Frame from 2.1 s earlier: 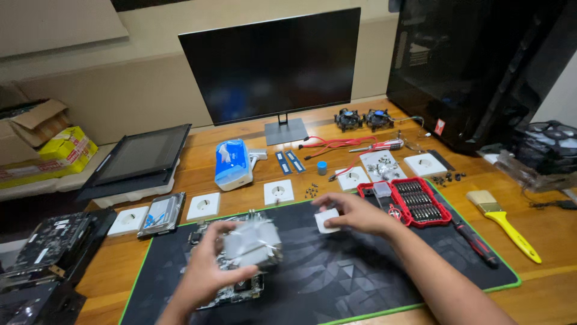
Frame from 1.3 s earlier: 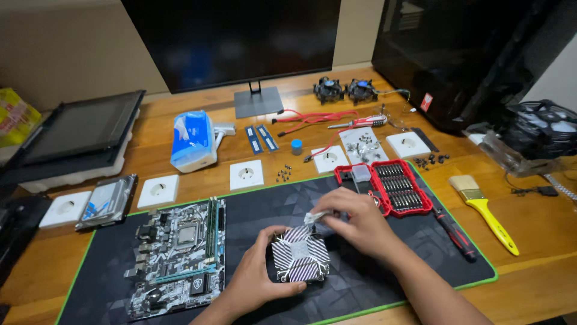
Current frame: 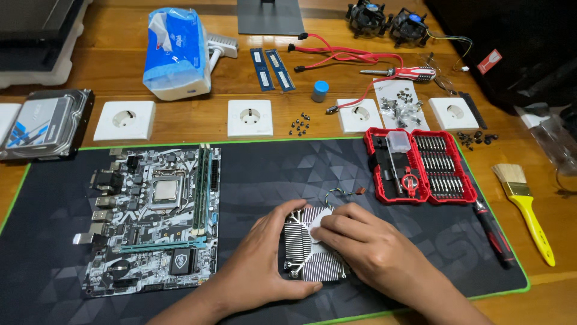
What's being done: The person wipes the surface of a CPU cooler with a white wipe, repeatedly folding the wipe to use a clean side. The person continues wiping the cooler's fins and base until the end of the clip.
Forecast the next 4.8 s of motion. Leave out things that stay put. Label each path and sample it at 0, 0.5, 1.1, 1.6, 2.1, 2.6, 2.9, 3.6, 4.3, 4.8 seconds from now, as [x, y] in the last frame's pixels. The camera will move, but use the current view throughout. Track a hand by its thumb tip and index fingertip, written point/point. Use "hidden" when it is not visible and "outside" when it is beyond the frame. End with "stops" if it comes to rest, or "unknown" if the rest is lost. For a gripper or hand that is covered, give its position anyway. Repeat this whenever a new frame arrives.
white wipe: [318, 226] [318, 230] [317, 229] [316, 230] [313, 230] [314, 227] [317, 232] [325, 230] [328, 230] [331, 238]
right hand: [328, 243]/[314, 231] [331, 245]/[316, 233] [331, 245]/[315, 234] [329, 246]/[313, 237] [325, 246]/[310, 236] [327, 237]/[312, 231] [331, 244]/[314, 238] [339, 239]/[324, 235] [344, 240]/[325, 235] [341, 255]/[328, 249]

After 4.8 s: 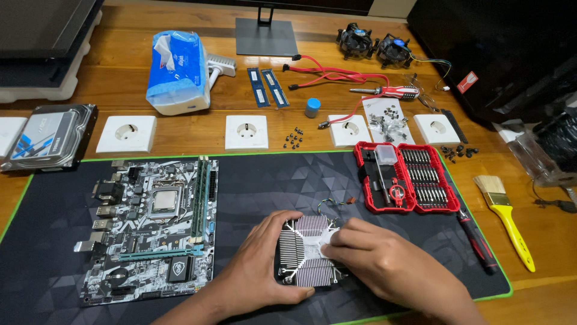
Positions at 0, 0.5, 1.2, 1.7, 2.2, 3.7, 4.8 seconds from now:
white wipe: [326, 243] [326, 242] [316, 251] [308, 258] [315, 259] [309, 244] [309, 245]
left hand: [309, 293]/[302, 217] [309, 292]/[302, 217] [305, 270]/[300, 241] [300, 262]/[299, 249] [296, 264]/[303, 256] [314, 289]/[300, 219] [311, 292]/[300, 219]
right hand: [336, 260]/[323, 253] [334, 262]/[320, 251] [323, 249]/[322, 237] [320, 249]/[316, 254] [314, 256]/[310, 251] [325, 252]/[311, 240] [318, 252]/[310, 247]

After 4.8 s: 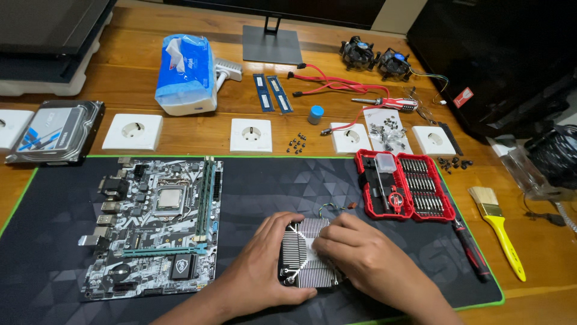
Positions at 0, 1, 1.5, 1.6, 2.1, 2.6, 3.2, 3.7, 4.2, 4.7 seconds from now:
right hand: [322, 253]/[313, 247] [318, 246]/[312, 244] [319, 250]/[314, 247] [321, 256]/[314, 250] [324, 250]/[316, 250] [322, 244]/[313, 241] [324, 246]/[314, 243] [334, 251]/[325, 253] [324, 244]/[315, 242] [328, 249]/[318, 248]

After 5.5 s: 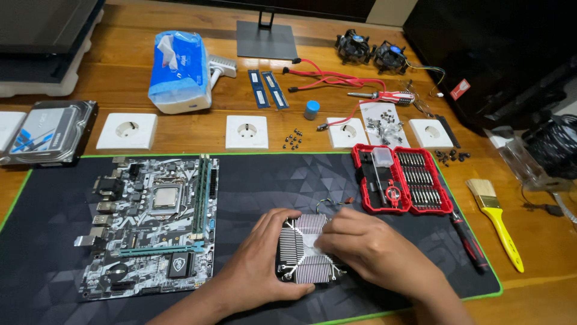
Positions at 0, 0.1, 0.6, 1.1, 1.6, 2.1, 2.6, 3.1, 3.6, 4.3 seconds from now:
right hand: [326, 247]/[319, 249] [326, 248]/[319, 246] [328, 249]/[326, 250] [327, 251]/[320, 249] [319, 241]/[311, 241] [322, 245]/[314, 243] [318, 252]/[308, 249] [320, 250]/[310, 247] [325, 247]/[313, 247] [317, 247]/[307, 243]

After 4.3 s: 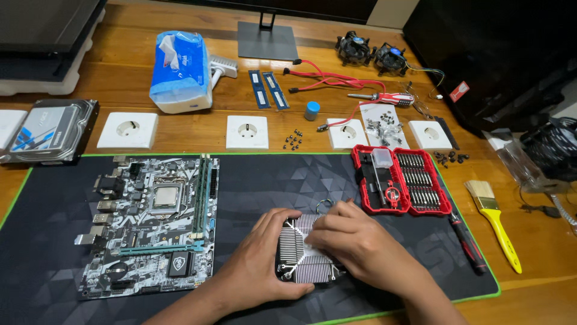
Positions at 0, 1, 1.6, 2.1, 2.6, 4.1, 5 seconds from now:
white wipe: [308, 241] [311, 240] [307, 247] [310, 250] [316, 252] [288, 222] [290, 223]
left hand: [311, 288]/[301, 217] [311, 287]/[301, 217] [311, 288]/[301, 218] [311, 288]/[301, 217] [312, 288]/[302, 217] [287, 243]/[283, 229] [283, 235]/[287, 231]
right hand: [317, 246]/[306, 242] [319, 245]/[309, 239] [317, 253]/[306, 251] [323, 254]/[310, 255] [327, 251]/[317, 256] [302, 237]/[305, 240] [307, 232]/[312, 232]

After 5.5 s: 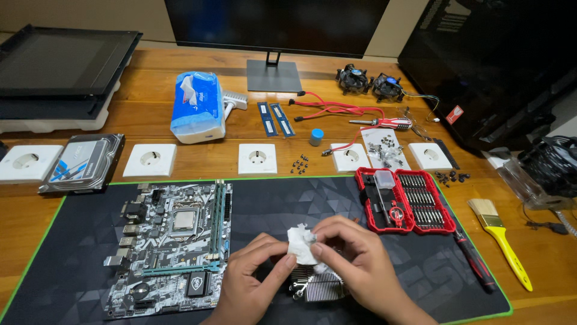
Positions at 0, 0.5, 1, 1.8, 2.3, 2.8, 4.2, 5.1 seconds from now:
left hand: [294, 256]/[296, 257] [289, 252]/[293, 248] [287, 253]/[294, 241] [293, 260]/[294, 239] [288, 250]/[291, 235] [277, 245]/[286, 241] [277, 243]/[282, 232] [284, 248]/[282, 233]
right hand: [314, 247]/[315, 248] [310, 253]/[312, 248] [312, 260]/[305, 256] [304, 267]/[307, 243] [312, 259]/[308, 255] [338, 244]/[334, 254] [320, 244]/[315, 224] [328, 238]/[316, 229]

